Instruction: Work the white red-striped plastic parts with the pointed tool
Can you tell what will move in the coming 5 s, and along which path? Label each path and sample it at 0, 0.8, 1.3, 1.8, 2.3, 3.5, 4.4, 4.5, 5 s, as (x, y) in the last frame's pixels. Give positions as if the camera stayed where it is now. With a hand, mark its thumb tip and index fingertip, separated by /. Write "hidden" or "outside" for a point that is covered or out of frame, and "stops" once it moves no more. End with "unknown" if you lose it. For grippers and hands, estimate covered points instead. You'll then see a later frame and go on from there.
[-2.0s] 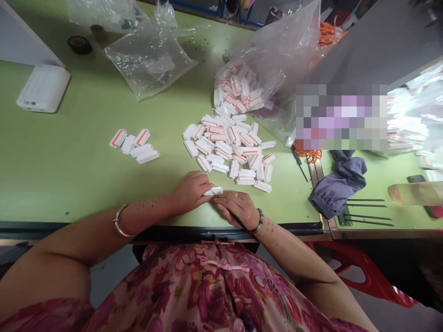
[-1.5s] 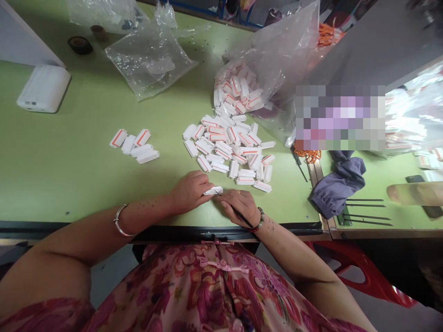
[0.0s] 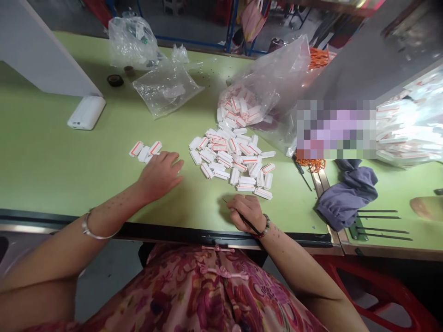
black pointed tool: (247, 221) (238, 211) (238, 207) (239, 210) (237, 211) (237, 216) (230, 224) stops
white red-striped plastic part: (190, 185) (167, 167) stops
white red-striped plastic part: (206, 171) (201, 184) (204, 191) (209, 191) (207, 192) (209, 195) (213, 198) stops
left hand: (184, 174)/(184, 167) (198, 187)/(201, 184) (202, 193)/(203, 190) (207, 193)/(206, 191) (209, 197)/(207, 190) (211, 199)/(209, 196) (212, 204)/(209, 199) stops
right hand: (234, 207)/(227, 211) (226, 200)/(219, 198) (227, 196)/(219, 193) (226, 199)/(220, 197) (224, 201)/(217, 198) (222, 204)/(215, 202) (214, 210)/(208, 209) stops

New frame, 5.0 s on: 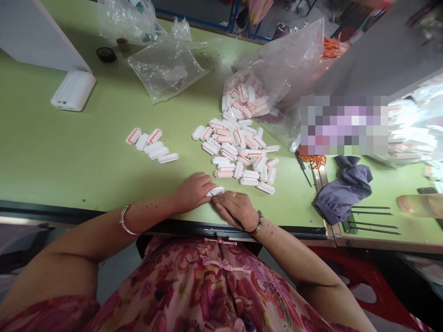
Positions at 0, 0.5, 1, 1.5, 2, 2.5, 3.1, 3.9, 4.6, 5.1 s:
black pointed tool: (235, 219) (236, 220) (237, 219) (236, 218) (236, 218) (238, 217) (240, 217) (246, 217) stops
right hand: (217, 206)/(211, 203) (219, 207)/(212, 204) (220, 206)/(213, 204) (219, 206)/(212, 203) (220, 206)/(213, 203) (222, 204)/(214, 202) (223, 204)/(216, 202) (229, 204)/(222, 204) (230, 201)/(223, 204) (229, 199)/(224, 202)

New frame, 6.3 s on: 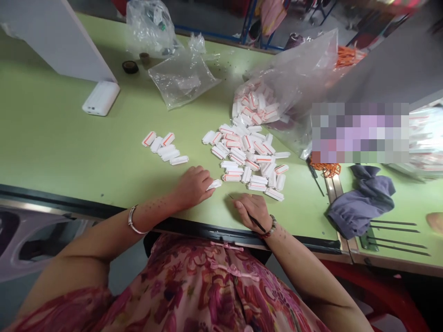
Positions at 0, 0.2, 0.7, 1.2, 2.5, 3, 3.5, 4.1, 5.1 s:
black pointed tool: (254, 221) (254, 221) (252, 220) (247, 219) (250, 214) (250, 216) (245, 217) (245, 217) (238, 217)
white red-striped plastic part: (215, 184) (196, 165) (188, 156) (179, 146) stops
white red-striped plastic part: (208, 137) (208, 137) (208, 137) (208, 152) (210, 182) (213, 189) stops
left hand: (212, 187)/(207, 184) (197, 170)/(195, 164) (191, 146)/(189, 133) (203, 159)/(210, 148) (211, 184)/(212, 180) (215, 191)/(216, 184) (216, 196)/(215, 189) stops
right hand: (238, 204)/(234, 209) (237, 204)/(236, 210) (235, 203)/(238, 213) (232, 204)/(233, 210) (234, 201)/(228, 200) (236, 203)/(228, 202) (230, 206)/(223, 202) (229, 204)/(222, 202) (225, 200)/(218, 199)

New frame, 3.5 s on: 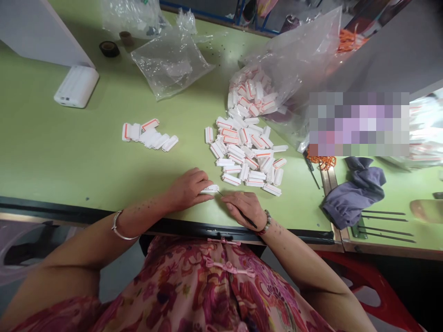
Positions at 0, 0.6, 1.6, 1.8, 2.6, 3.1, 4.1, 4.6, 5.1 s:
right hand: (228, 205)/(220, 202) (227, 204)/(219, 202) (222, 199)/(216, 199) (223, 203)/(215, 202) (224, 203)/(214, 201) (222, 199)/(216, 200) (225, 196)/(220, 201) (223, 203)/(216, 203) (219, 201)/(213, 203)

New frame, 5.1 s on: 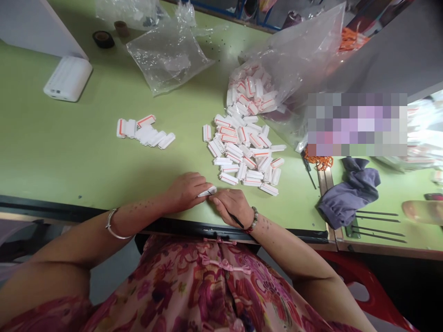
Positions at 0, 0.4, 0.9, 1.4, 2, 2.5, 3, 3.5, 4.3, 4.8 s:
black pointed tool: (233, 217) (235, 218) (236, 217) (237, 216) (238, 216) (240, 216) (239, 213) (238, 192) (252, 203) (244, 205)
white red-striped plastic part: (208, 192) (207, 190) (208, 192) (206, 192) (178, 142) (184, 125) stops
white red-striped plastic part: (207, 133) (207, 133) (207, 133) (207, 133) (207, 133) (207, 133) (207, 133) (208, 146) (213, 184) (211, 183)
left hand: (211, 194)/(209, 190) (210, 194)/(210, 188) (210, 195)/(210, 189) (210, 194)/(210, 189) (187, 164)/(189, 146) (182, 137)/(169, 116) (195, 131)/(200, 120) (208, 150)/(204, 147) (214, 190)/(213, 183) (214, 187)/(214, 179)
right hand: (215, 201)/(210, 203) (220, 207)/(215, 205) (219, 203)/(218, 206) (220, 202)/(216, 205) (221, 202)/(220, 207) (222, 202)/(225, 209) (221, 201)/(224, 207) (225, 184)/(220, 184) (234, 188)/(225, 185) (225, 193)/(221, 194)

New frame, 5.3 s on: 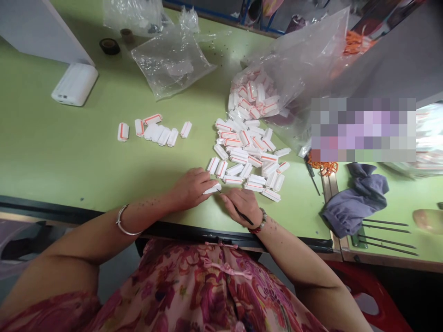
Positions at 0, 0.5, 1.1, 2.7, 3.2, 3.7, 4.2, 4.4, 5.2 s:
white red-striped plastic part: (186, 129) (186, 129) (186, 129) (186, 129) (186, 129) (186, 129) (186, 129) (196, 128) hidden
clear bag of plastic parts: (255, 93) (255, 93) (255, 93) (260, 79) (184, 59) (42, 19) outside hidden hidden
left hand: (214, 192)/(216, 185) (214, 196)/(219, 182) (208, 187)/(212, 183) (247, 57)/(251, 61) unknown

